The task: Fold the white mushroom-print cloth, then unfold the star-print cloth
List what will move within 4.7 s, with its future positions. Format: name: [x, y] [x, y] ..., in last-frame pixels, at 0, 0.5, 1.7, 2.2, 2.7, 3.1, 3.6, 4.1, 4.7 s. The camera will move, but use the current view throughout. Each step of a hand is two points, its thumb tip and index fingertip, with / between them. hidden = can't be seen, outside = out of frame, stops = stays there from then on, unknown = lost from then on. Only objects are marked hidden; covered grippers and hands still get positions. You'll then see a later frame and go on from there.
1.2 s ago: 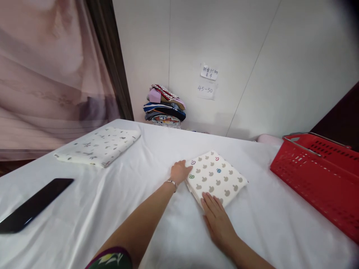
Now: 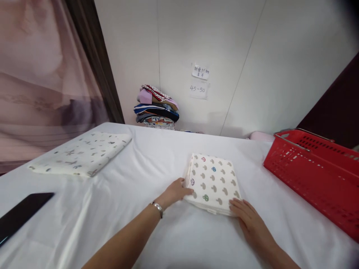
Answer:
white mushroom-print cloth: [213, 182] [212, 185] [211, 185] [211, 185] [211, 185] [212, 184] [204, 184] [201, 186] [200, 190]
left hand: [192, 191]/[186, 181] [191, 186]/[181, 178] [189, 189]/[184, 179] [190, 190]/[186, 182] [190, 190]/[190, 189] [189, 189]/[188, 183] [179, 181]/[175, 174] [177, 182]/[176, 177] [175, 181]/[173, 176]
right hand: [240, 217]/[227, 208] [240, 221]/[229, 210] [191, 167]/[192, 160] [207, 167]/[208, 160] [220, 170]/[221, 163] [228, 174]/[231, 168] [225, 191]/[223, 180] [225, 208]/[220, 201] [217, 220]/[216, 225]

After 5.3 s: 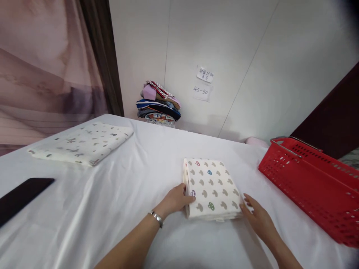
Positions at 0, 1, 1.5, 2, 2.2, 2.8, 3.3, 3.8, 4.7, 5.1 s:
left hand: [194, 199]/[189, 195] [192, 189]/[188, 181] [194, 190]/[193, 191] [192, 189]/[189, 185] [193, 190]/[192, 190] [194, 191]/[193, 192] [195, 192]/[186, 201] [195, 180]/[192, 181] [202, 198]/[199, 201] [193, 191]/[186, 196]
right hand: [241, 204]/[241, 196] [200, 189]/[198, 179] stops

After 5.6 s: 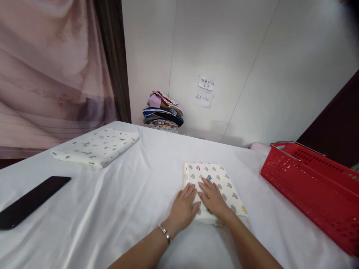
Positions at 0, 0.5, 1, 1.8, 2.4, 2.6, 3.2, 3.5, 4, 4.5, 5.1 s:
white mushroom-print cloth: [212, 191] [212, 191] [210, 191] [215, 193] [215, 193] [214, 192] [212, 192] [196, 180] [192, 176] stops
left hand: [198, 203]/[198, 191] [198, 203]/[198, 191] [198, 203]/[198, 191] [206, 220]/[208, 203] [201, 203]/[204, 199] [195, 184]/[192, 177] [190, 181]/[184, 168] [175, 172]/[167, 161] [173, 173]/[168, 163] [164, 172]/[168, 168] [163, 171]/[167, 164]
right hand: [200, 192]/[198, 183] [213, 205]/[212, 193] [228, 197]/[230, 189] [236, 191]/[237, 183] [217, 201]/[214, 189] [231, 190]/[232, 183] [227, 187]/[226, 180] [210, 172]/[213, 162] [194, 191]/[191, 179] [190, 213]/[185, 197] [188, 208]/[185, 195]

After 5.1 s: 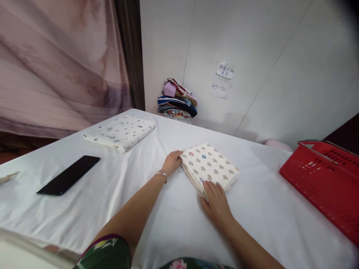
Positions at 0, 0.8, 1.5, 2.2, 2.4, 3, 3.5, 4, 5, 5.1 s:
left hand: [179, 159]/[183, 153] [179, 160]/[187, 155] [180, 160]/[187, 157] [197, 171]/[201, 164] [197, 170]/[200, 163] [190, 160]/[190, 154] [189, 158]/[186, 155] [191, 163]/[186, 156] stops
right hand: [205, 196]/[202, 183] [205, 193]/[202, 185] [207, 195]/[203, 189] [206, 191]/[203, 187] [211, 172]/[212, 164] [228, 173]/[236, 167] [223, 168]/[226, 159] [211, 168]/[212, 161] [195, 156]/[197, 149] [198, 163]/[199, 155]

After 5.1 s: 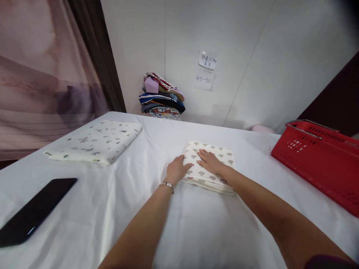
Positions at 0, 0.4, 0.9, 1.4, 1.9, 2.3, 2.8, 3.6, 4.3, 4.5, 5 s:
left hand: [191, 164]/[184, 157] [191, 162]/[185, 157] [186, 181]/[189, 170] [184, 176]/[189, 170] [184, 177]/[187, 170] [188, 176]/[188, 172] [187, 175]/[188, 172] [193, 179]/[198, 175] [195, 182]/[198, 174] [195, 180]/[198, 175] [190, 175]/[193, 174]
right hand: [197, 161]/[196, 153] [228, 192]/[221, 179] [228, 191]/[221, 179] [230, 187]/[223, 177] [232, 187]/[223, 177] [230, 184]/[224, 176] [231, 188]/[223, 182] [231, 191]/[221, 182] [218, 178]/[213, 167] [220, 163]/[220, 155] [227, 171]/[228, 164]

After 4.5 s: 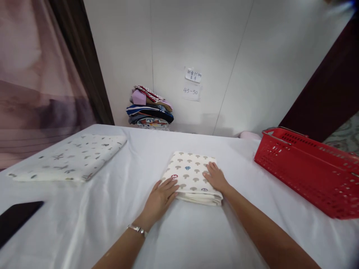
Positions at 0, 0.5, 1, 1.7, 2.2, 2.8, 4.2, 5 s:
white mushroom-print cloth: [192, 176] [193, 177] [194, 181] [193, 181] [198, 185] [202, 187] [200, 189] [203, 189]
left hand: [176, 194]/[180, 187] [171, 189]/[175, 187] [169, 190]/[168, 195] [182, 192]/[179, 179] [187, 207]/[179, 190] [181, 182]/[177, 171] [182, 166]/[178, 169] [194, 164]/[193, 148]
right hand: [204, 174]/[205, 165] [211, 182]/[212, 173] [219, 186]/[214, 178] [212, 180]/[212, 172] [219, 178]/[217, 167] [202, 192]/[201, 180] [213, 168]/[213, 169] [213, 157]/[205, 155]

